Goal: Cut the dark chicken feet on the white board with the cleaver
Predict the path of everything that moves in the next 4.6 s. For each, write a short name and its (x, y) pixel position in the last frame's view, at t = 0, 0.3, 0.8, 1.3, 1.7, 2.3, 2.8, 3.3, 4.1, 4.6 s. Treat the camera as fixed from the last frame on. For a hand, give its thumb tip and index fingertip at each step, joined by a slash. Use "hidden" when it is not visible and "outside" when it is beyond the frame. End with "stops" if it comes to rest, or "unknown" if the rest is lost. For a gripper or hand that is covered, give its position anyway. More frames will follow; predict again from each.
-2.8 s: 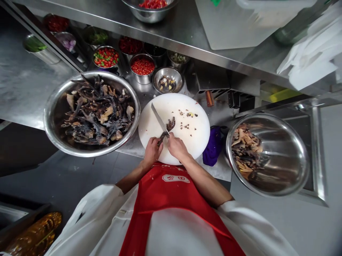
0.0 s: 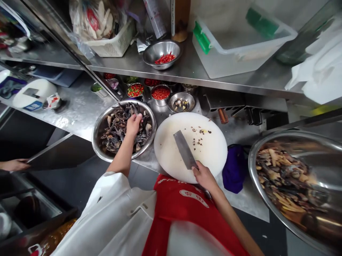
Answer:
steel cleaver: (185, 150) (192, 147) (193, 146) (188, 141) (193, 131) (187, 126) (182, 135) (184, 127) (191, 130) (181, 132)
dark chicken foot: (136, 111) (165, 133) (176, 146) (181, 150) (181, 152) (181, 153) (179, 152) (177, 152) stops
left hand: (141, 114)/(142, 118) (165, 131)/(164, 134) (173, 152)/(172, 148) (187, 168)/(187, 165) (189, 170)/(189, 169) (189, 172)/(190, 170) (179, 167)/(178, 166) (169, 149)/(169, 149) (173, 138)/(171, 137) (171, 139)/(170, 137)
right hand: (193, 168)/(193, 169) (195, 163)/(196, 164) (194, 167)/(194, 159) (192, 163)/(191, 161) (195, 155)/(194, 156) (191, 150)/(191, 152) (190, 154)/(189, 155) (191, 150)/(191, 153) (192, 153)/(190, 154) (185, 154)/(184, 153)

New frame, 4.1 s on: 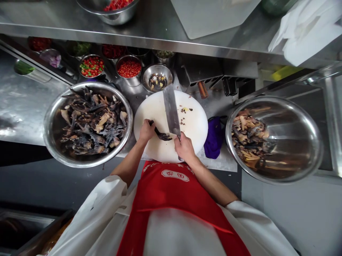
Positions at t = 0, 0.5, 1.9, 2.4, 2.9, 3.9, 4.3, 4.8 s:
steel cleaver: (172, 112) (162, 116) (170, 119) (175, 116) (153, 119) (151, 121) (152, 113) (168, 120)
dark chicken foot: (161, 134) (160, 135) (158, 144) (157, 127) (163, 129) (161, 129) (161, 129) (160, 124)
left hand: (154, 124)/(152, 122) (152, 125)/(150, 123) (151, 139)/(148, 136) (155, 141)/(157, 138) (155, 144)/(156, 140) (156, 144)/(156, 140) (156, 143)/(155, 140) (151, 133)/(153, 129)
right hand: (176, 137)/(175, 137) (169, 139)/(168, 138) (181, 140)/(182, 143) (180, 140)/(179, 139) (164, 141)/(163, 139) (163, 141)/(163, 140) (164, 139)/(163, 137) (173, 144)/(172, 142)

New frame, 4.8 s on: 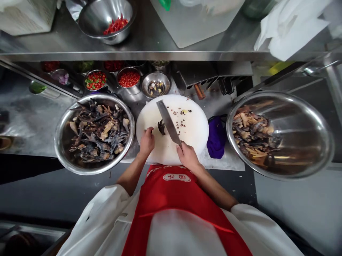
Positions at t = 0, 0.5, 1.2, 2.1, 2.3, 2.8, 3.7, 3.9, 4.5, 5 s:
steel cleaver: (169, 123) (197, 131) (182, 135) (179, 134) (180, 133) (180, 130) (155, 125) (155, 126) (152, 119) (153, 126)
dark chicken foot: hidden hidden hidden (115, 123) (106, 110) (162, 133) (164, 134) stops
right hand: (175, 145)/(174, 144) (197, 154)/(193, 154) (188, 157)/(187, 157) (186, 154)/(184, 150) (186, 154)/(184, 150) (185, 151)/(183, 149) (167, 146)/(168, 145) (167, 144)/(167, 144) stops

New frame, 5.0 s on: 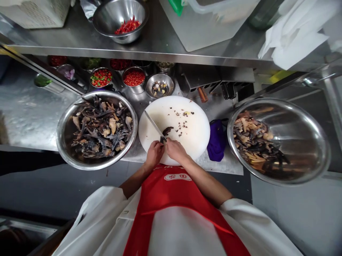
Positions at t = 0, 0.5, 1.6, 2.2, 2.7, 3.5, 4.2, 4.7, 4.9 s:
steel cleaver: (155, 126) (154, 126) (157, 108) (174, 125) (200, 135) (176, 139) (175, 138) (183, 122) (178, 121)
dark chicken foot: (166, 133) (165, 132) (167, 134) (165, 130) (171, 112) hidden hidden hidden hidden
dark chicken foot: hidden hidden hidden hidden hidden hidden (137, 127) (167, 139) (163, 138)
left hand: (163, 147)/(164, 146) (162, 146)/(162, 144) (162, 147)/(163, 144) (158, 138)/(159, 131) (177, 115)/(175, 110) (122, 140)/(121, 136) (127, 116)/(135, 116) (167, 148)/(165, 141) (165, 146)/(165, 149)
right hand: (166, 144)/(166, 144) (168, 143)/(167, 143) (169, 139)/(169, 140) (182, 148)/(181, 146) (200, 157)/(196, 158) (185, 159)/(184, 161) (182, 158)/(182, 159) (185, 147)/(184, 143) (179, 143)/(178, 142)

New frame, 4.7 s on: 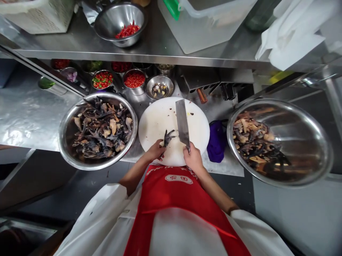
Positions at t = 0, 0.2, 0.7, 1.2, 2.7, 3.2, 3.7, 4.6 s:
steel cleaver: (183, 123) (177, 122) (167, 118) (171, 118) (171, 122) (173, 118) (175, 118) (178, 147)
dark chicken foot: (167, 139) (162, 138) (165, 139) (164, 142) (154, 139) (166, 137) (166, 133) (159, 136)
left hand: (167, 149)/(164, 142) (165, 146)/(165, 149) (166, 147)/(165, 150) (158, 160)/(160, 154) (149, 125)/(147, 129) (157, 122)/(153, 120) (158, 127)/(160, 121) (158, 146)/(155, 147)
right hand: (184, 147)/(184, 144) (179, 144)/(178, 142) (171, 139)/(171, 138) (178, 137)/(176, 138) (179, 141)/(176, 142) (174, 142)/(173, 142) (176, 140)/(175, 139) (192, 167)/(190, 169)

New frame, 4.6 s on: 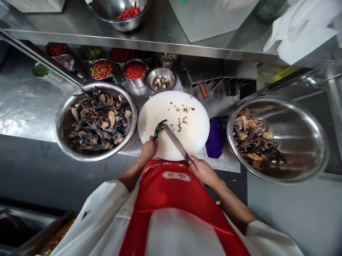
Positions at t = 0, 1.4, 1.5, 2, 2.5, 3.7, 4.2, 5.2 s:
steel cleaver: (177, 142) (175, 136) (176, 136) (181, 126) (169, 94) (156, 115) (155, 119) (208, 141)
dark chicken foot: (158, 129) (159, 128) (159, 129) (153, 123) (160, 133) (165, 131) (168, 131) (243, 120)
left hand: (157, 139)/(154, 140) (160, 137)/(160, 142) (159, 137)/(159, 142) (153, 134)/(152, 137) (158, 137)/(156, 134) (157, 140)/(157, 135) (160, 143)/(159, 139) (253, 127)/(248, 114)
right hand: (190, 162)/(188, 163) (187, 161)/(185, 161) (188, 161)/(186, 162) (190, 147)/(190, 151) (173, 137)/(171, 130) (166, 136)/(165, 137) (166, 138)/(165, 138) (208, 156)/(206, 160)

